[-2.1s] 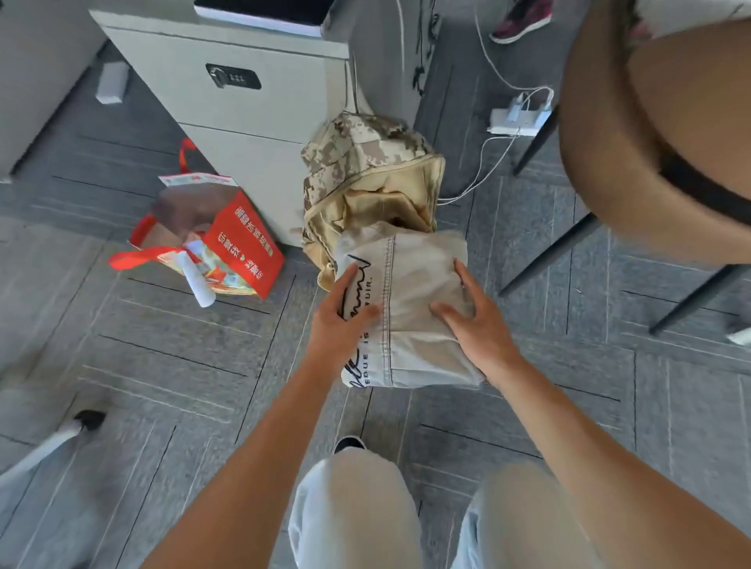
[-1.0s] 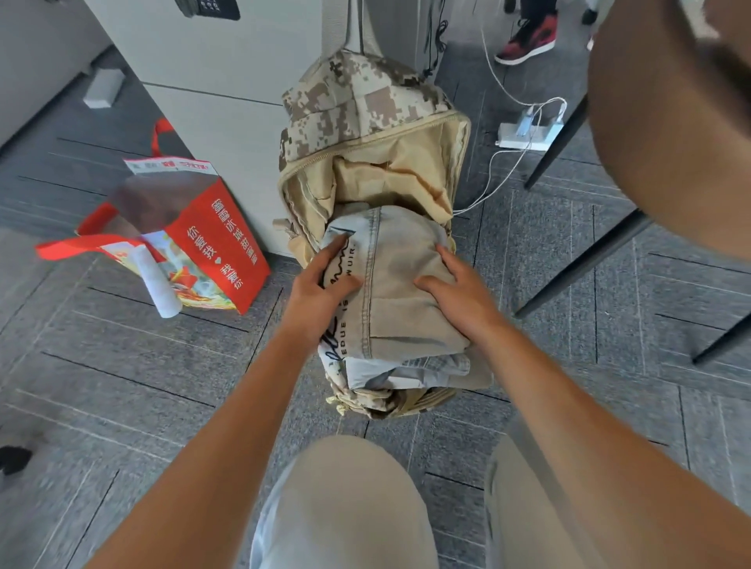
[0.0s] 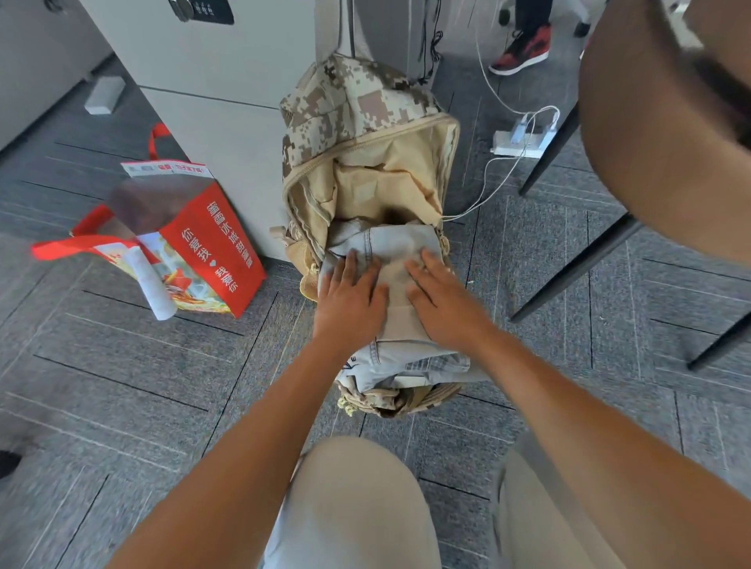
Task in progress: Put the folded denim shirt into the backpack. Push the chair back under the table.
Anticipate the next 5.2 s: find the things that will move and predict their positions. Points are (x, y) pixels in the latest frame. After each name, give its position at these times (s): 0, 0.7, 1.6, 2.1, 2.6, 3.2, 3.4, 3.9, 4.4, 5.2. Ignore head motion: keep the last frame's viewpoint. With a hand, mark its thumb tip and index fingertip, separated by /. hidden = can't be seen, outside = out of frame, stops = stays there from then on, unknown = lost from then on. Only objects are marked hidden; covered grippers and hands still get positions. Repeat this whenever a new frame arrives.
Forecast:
folded light denim shirt: (397, 307) (397, 306) (369, 315) stops
right hand: (409, 287)/(408, 259) (405, 268)/(402, 249) unknown

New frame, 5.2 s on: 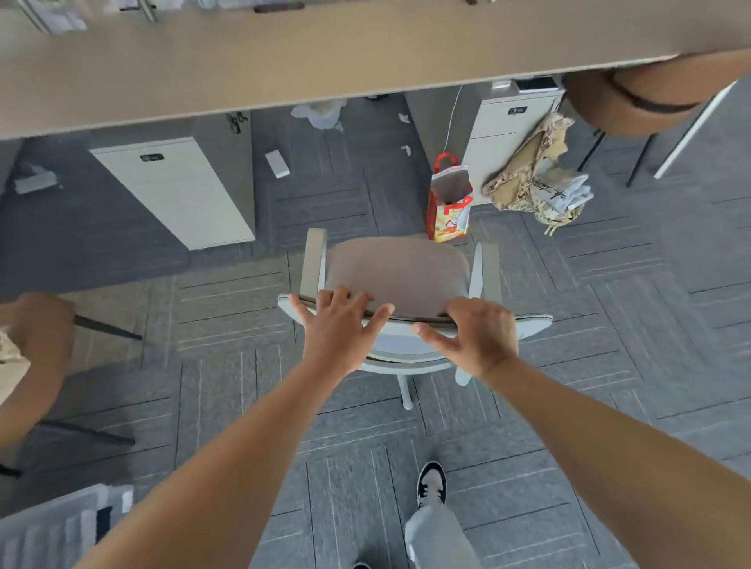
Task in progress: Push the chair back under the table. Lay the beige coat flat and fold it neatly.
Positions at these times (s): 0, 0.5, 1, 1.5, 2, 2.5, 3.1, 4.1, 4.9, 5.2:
gray wheeled office chair: (405, 305) (379, 237) (351, 195) (348, 173) (346, 171) (340, 165) (376, 204) stops
left hand: (386, 302)/(371, 304) (360, 183)/(352, 201) (317, 94)/(311, 107) (296, 42)/(292, 59) (300, 33)/(293, 48) (298, 36)/(287, 40) (98, 117)/(80, 133) outside outside outside
right hand: (418, 322)/(450, 324) (388, 194)/(421, 204) (341, 106)/(373, 116) (318, 48)/(347, 63) (323, 42)/(348, 54) (322, 32)/(342, 48) (162, 107)/(165, 106) outside outside outside

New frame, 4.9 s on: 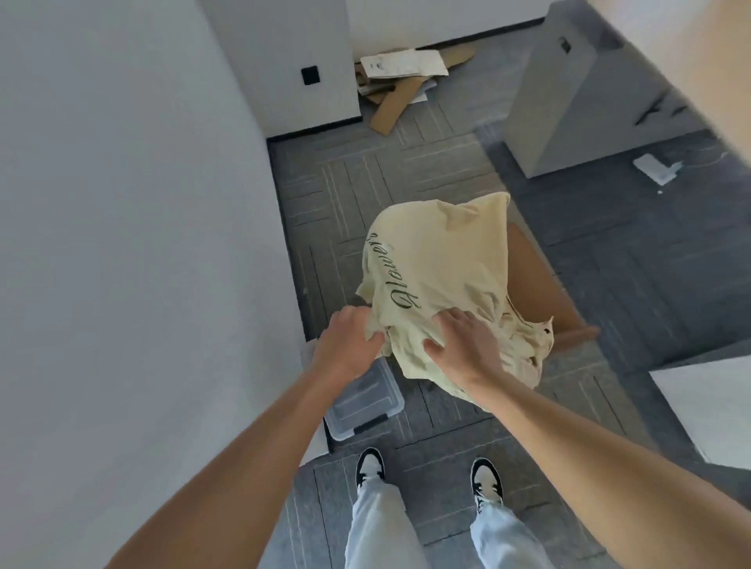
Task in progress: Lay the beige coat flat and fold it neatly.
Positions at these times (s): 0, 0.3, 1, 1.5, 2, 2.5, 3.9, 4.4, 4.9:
beige buttoned coat: (452, 287) (452, 287) (450, 293) (436, 284) (482, 263) (505, 258) outside outside outside
left hand: (380, 330)/(373, 314) (382, 311)/(374, 294) (373, 296)/(373, 294) (421, 257)/(424, 254) (651, 135)/(645, 140) outside unknown
right hand: (424, 340)/(436, 324) (412, 327)/(421, 322) (412, 324)/(421, 322) (485, 293)/(488, 294) (538, 328)/(572, 283) outside unknown

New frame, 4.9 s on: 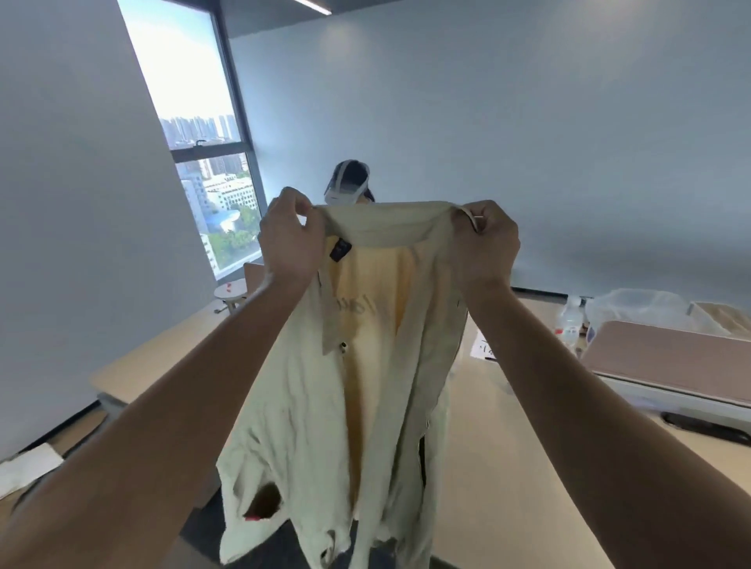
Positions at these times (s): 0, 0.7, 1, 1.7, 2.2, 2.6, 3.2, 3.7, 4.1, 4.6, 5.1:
beige buttoned coat: (358, 387) (363, 371) (354, 384) (369, 428) (360, 413) (323, 396) (309, 389) (307, 390) (310, 389) (308, 390) (303, 390)
left hand: (307, 213)/(310, 215) (340, 280)/(342, 282) (358, 314)/(356, 311) (371, 396)/(367, 384) (354, 375)/(356, 364) (314, 362)/(319, 352) (303, 370)/(308, 354) (291, 367)/(299, 357) (299, 362)/(305, 351) (298, 374)/(306, 361) (281, 377)/(292, 361)
right hand: (461, 218)/(457, 224) (406, 287)/(406, 288) (384, 328)/(393, 324) (389, 401)/(398, 388) (389, 395)/(402, 384) (359, 380)/(372, 369) (324, 349)/(329, 350) (320, 352)/(322, 355) (343, 346)/(355, 347) (317, 368)/(316, 366) (303, 371)/(297, 370)

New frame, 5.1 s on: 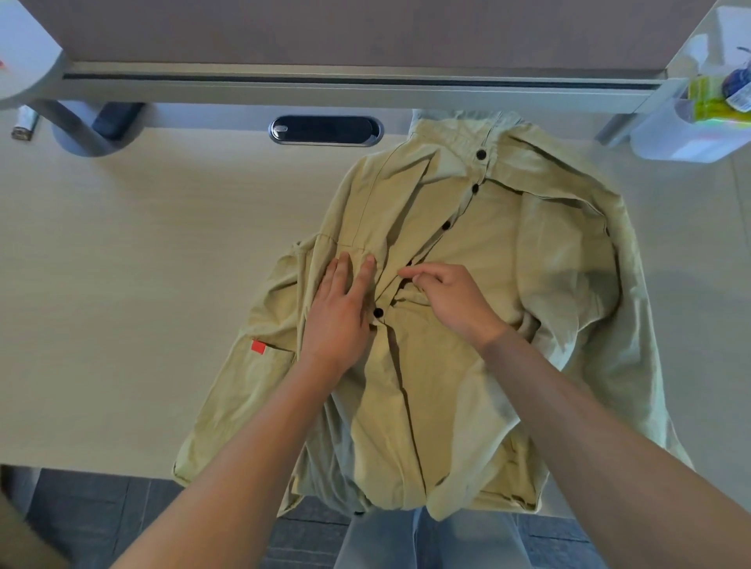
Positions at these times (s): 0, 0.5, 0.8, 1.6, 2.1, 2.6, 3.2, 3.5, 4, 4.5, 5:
beige buttoned coat: (446, 323) (447, 321) (448, 325) (487, 335) (483, 334) (489, 349) (487, 353) (475, 346) (428, 392) (369, 310) (357, 298)
left hand: (364, 300)/(367, 253) (368, 303)/(365, 261) (386, 305)/(378, 263) (436, 416)/(411, 369) (415, 427)/(399, 401) (427, 444)/(415, 412) (399, 467)/(373, 435) (385, 473)/(368, 438) (161, 453)/(168, 421) (116, 331)/(112, 305) (117, 346)/(115, 322)
right hand: (416, 274)/(394, 273) (395, 308)/(386, 282) (440, 311)/(435, 282) (452, 388)/(444, 359) (478, 398)/(468, 365) (477, 418)/(462, 395) (409, 428)/(396, 402) (364, 400)/(360, 376) (212, 392)/(222, 343) (190, 329)/(203, 309) (166, 325)/(173, 292)

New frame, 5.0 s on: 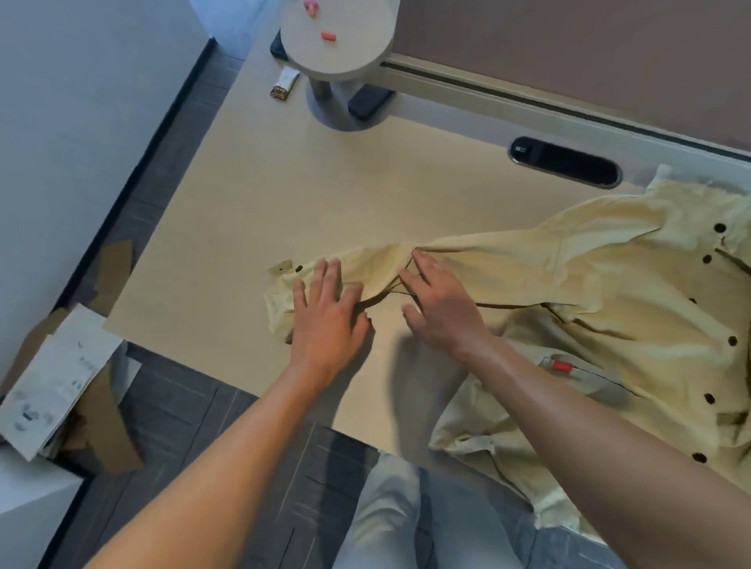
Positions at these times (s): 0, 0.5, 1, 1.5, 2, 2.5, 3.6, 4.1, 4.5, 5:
beige buttoned coat: (645, 346) (550, 319) (521, 326) (507, 329) (539, 301) (530, 307) (667, 394) (694, 417) (685, 417) (686, 431)
left hand: (363, 315)/(357, 291) (298, 323)/(282, 302) (296, 342)/(284, 320) (267, 330)/(276, 307) (255, 251)/(219, 226) (323, 263)/(312, 232) (533, 442)/(515, 391) (517, 514)/(512, 470) (490, 514)/(493, 474) (480, 524)/(484, 475)
right hand: (409, 308)/(407, 278) (324, 321)/(320, 285) (334, 330)/(327, 293) (329, 330)/(331, 288) (336, 272)/(347, 222) (348, 284)/(351, 253) (593, 494)/(612, 468) (580, 523)/(580, 489) (576, 506)/(570, 476) (571, 534)/(583, 513)

